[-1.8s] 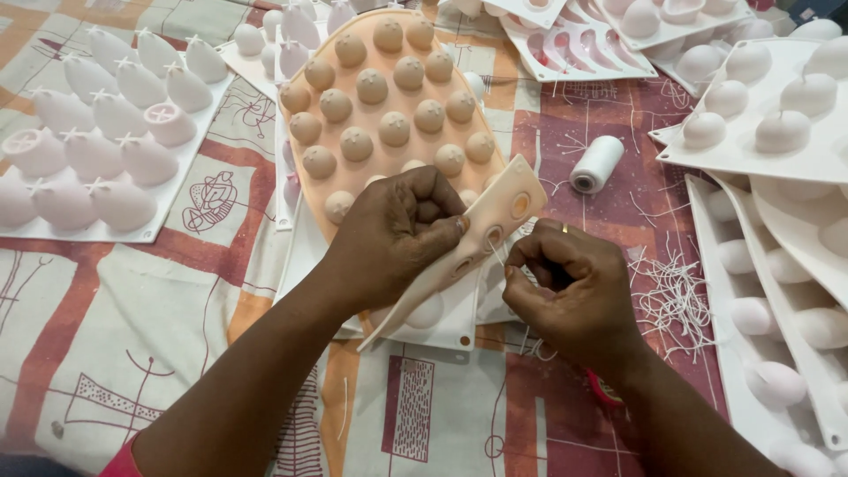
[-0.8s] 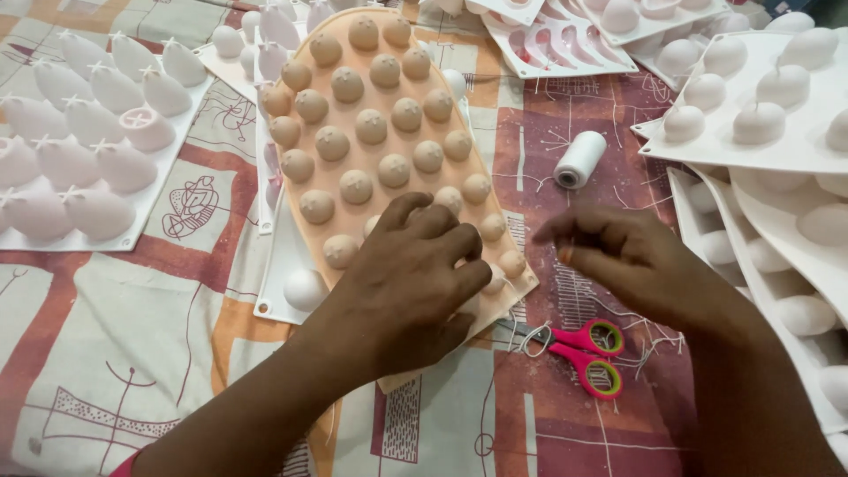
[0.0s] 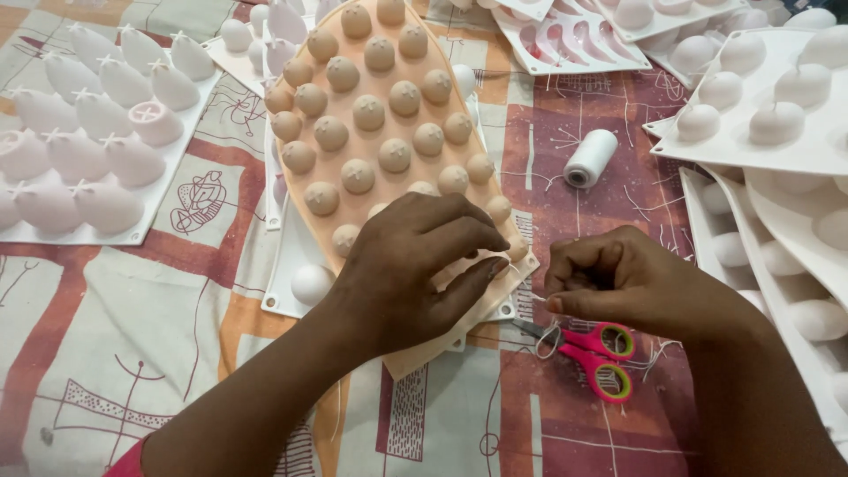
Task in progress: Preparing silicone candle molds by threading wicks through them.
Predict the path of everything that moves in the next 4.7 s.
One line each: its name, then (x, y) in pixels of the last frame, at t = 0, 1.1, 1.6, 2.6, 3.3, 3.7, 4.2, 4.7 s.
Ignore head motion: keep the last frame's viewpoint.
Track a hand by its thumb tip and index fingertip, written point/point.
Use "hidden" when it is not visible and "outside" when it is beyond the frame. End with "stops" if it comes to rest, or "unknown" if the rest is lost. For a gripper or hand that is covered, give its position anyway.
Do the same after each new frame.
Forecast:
peach silicone mold: (391, 172) (378, 189) stops
long metal needle: hidden hidden hidden (536, 199) (438, 229) (482, 280) (454, 296) hidden
short white wick: (527, 284) (516, 267) (525, 261) (494, 228) (517, 226) (525, 225) (513, 253) (497, 254)
left hand: (490, 274)/(491, 257) (504, 300)/(500, 290) (498, 278)/(496, 252) (475, 232)/(496, 241) (433, 214)/(447, 247) (470, 234)/(490, 215) (487, 255)/(491, 249) (492, 252)/(467, 262)
right hand: (556, 310)/(554, 313) (535, 258)/(533, 259) (576, 213)/(543, 211) (541, 234)/(543, 185) (532, 238)/(532, 233) (544, 234)/(542, 231) (506, 265)/(507, 240) (504, 264)/(504, 250)

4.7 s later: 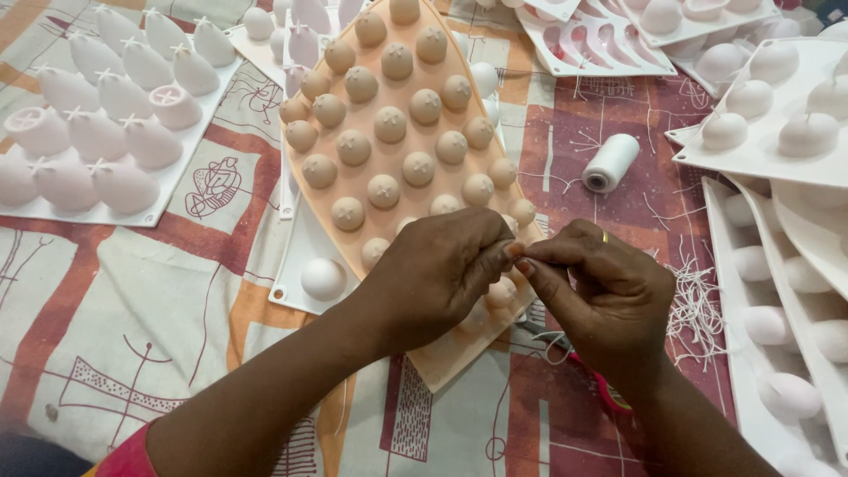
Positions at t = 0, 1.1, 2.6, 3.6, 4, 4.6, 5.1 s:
peach silicone mold: (408, 179) (408, 179) (408, 179) (408, 179) (424, 184) (404, 148) (409, 145)
long metal needle: hidden (511, 272) (508, 282) (564, 265) (602, 217) (506, 229) (495, 240)
short white wick: (519, 254) (560, 257) (527, 270) (596, 208) (704, 181) (585, 301) (546, 313)
left hand: (516, 251)/(488, 260) (517, 287)/(532, 189) (516, 286)/(537, 188) (527, 298)/(539, 197) (511, 290)/(521, 264) (454, 195)/(462, 178) (455, 204)/(466, 180)
right hand: (526, 264)/(526, 251) (544, 254)/(549, 257) (599, 226)/(538, 228) (620, 215)/(605, 223) (676, 188)/(676, 198) (563, 261)/(584, 263) (523, 274)/(557, 292)

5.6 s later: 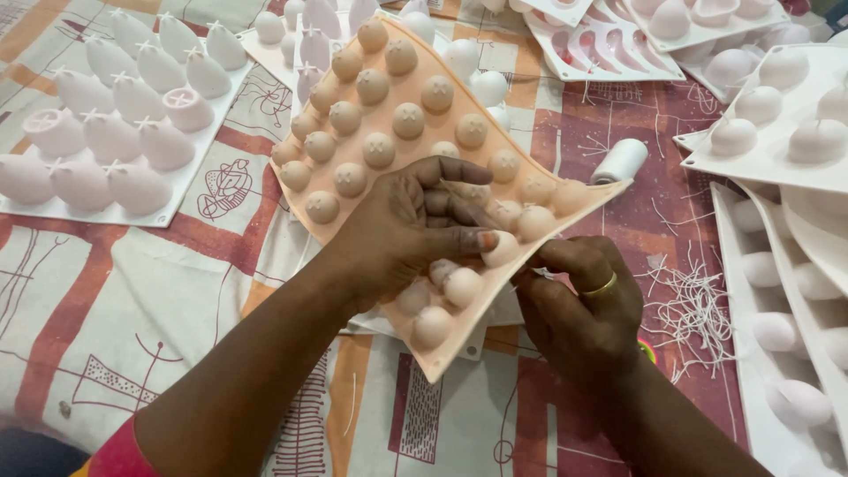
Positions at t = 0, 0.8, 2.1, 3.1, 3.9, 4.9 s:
peach silicone mold: (424, 166) (424, 187) (422, 189) (420, 193) (413, 180) (411, 172)
long metal needle: (529, 245) (570, 253) (583, 246) hidden hidden hidden
short white wick: (543, 274) hidden (532, 269) (542, 278) hidden (518, 245)
left hand: (489, 245)/(493, 187) (527, 286)/(546, 193) (526, 280)/(536, 215) (526, 283)/(544, 230) (511, 332)/(525, 294) (510, 301)/(499, 269)
right hand: (513, 269)/(530, 282) (586, 238)/(587, 237) (620, 222)/(614, 211) (632, 201)/(617, 197) (622, 223)/(618, 206) (537, 263)/(522, 256)

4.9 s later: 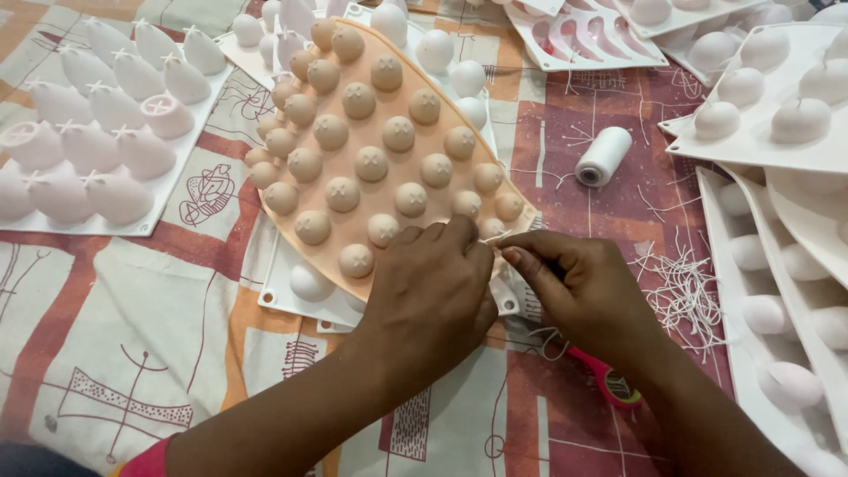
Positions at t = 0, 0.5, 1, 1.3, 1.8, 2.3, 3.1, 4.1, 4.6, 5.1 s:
peach silicone mold: (382, 172) (386, 162) (388, 160) (391, 164) (383, 166) (386, 167) (384, 167) (399, 184) (387, 173) (387, 173)
long metal needle: hidden hidden hidden hidden hidden hidden hidden (633, 206) (596, 231) (571, 257)
short white wick: (493, 240) (492, 256) (483, 256) (478, 256) (468, 256) (471, 252) (479, 264) hidden hidden hidden
left hand: (487, 297)/(475, 265) (435, 208)/(431, 217) (448, 218)/(443, 224) (461, 262)/(467, 229) (433, 219)/(442, 222) (443, 228)/(454, 230) (441, 234)/(456, 232) (512, 285)/(499, 246) (585, 277)/(599, 279) (558, 271)/(576, 218)
right hand: (514, 257)/(500, 251) (500, 263)/(500, 242) (483, 254)/(485, 232) (464, 273)/(467, 215) (473, 266)/(476, 249) (473, 264)/(474, 246) (488, 280)/(493, 279) (638, 182)/(618, 182) (606, 189)/(587, 208) (638, 270)/(643, 255)

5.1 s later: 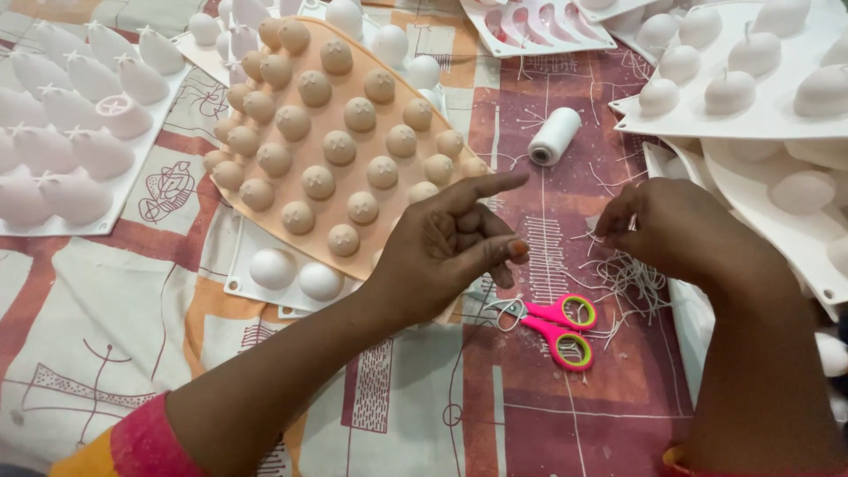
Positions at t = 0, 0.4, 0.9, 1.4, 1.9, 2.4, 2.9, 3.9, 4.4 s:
long metal needle: (522, 235) (508, 254) (492, 276) (499, 268) (496, 278) (493, 272) (490, 266) (495, 276) (494, 279)
short white wick: (596, 241) (582, 233) (526, 251) (533, 234) (525, 234) (518, 242) (511, 234) (521, 227) (516, 232)
left hand: (510, 250)/(526, 197) (522, 258)/(536, 242) (531, 269)/(521, 265) (509, 245)/(517, 249) (509, 254)/(495, 219) (521, 255)/(515, 244) (504, 225)/(506, 245) (511, 259)/(497, 238) (514, 259)/(499, 239)
right hand: (599, 249)/(603, 235) (586, 240)/(594, 240) (537, 261)/(530, 261) (547, 242)/(545, 241) (539, 240)/(541, 237) (532, 254)/(536, 250) (524, 247)/(518, 234) (530, 231)/(545, 227) (526, 233)/(536, 227)

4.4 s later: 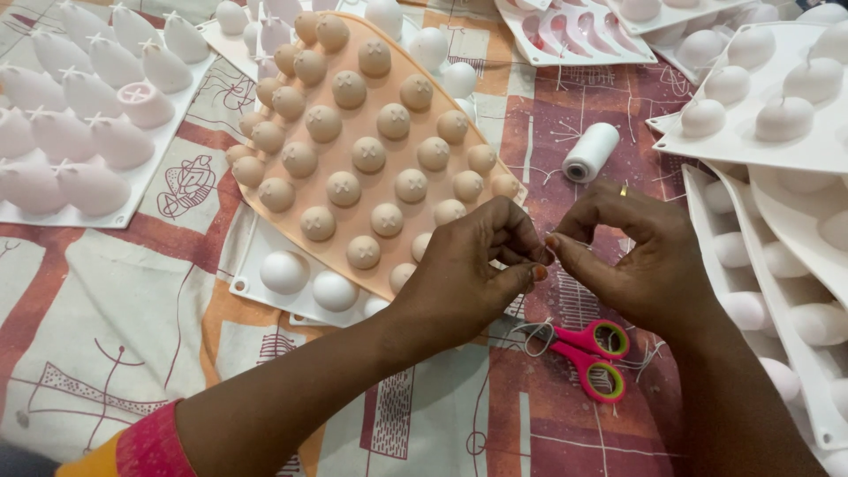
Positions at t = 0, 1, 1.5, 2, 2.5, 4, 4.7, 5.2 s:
peach silicone mold: (374, 163) (374, 163) (374, 163) (374, 163) (387, 173) (401, 167) (394, 168) (388, 169)
long metal needle: (523, 291) (525, 292) (537, 248) (548, 211) (557, 178) hidden (490, 239) (534, 230)
short white wick: (547, 245) (549, 256) (549, 246) (543, 257) (593, 216) hidden hidden hidden
left hand: (546, 273)/(532, 252) (544, 275)/(535, 255) (549, 272)/(535, 254) (542, 264)/(546, 250) (513, 301)/(504, 247) (477, 237)/(481, 196) (478, 238)/(480, 200) (493, 268)/(497, 230)
right hand: (558, 247)/(569, 242) (567, 245)/(556, 237) (583, 207)/(558, 234) (568, 263)/(570, 284) (596, 226)/(587, 215) (516, 267)/(500, 259) (518, 269)/(500, 243) (542, 239)/(530, 229)

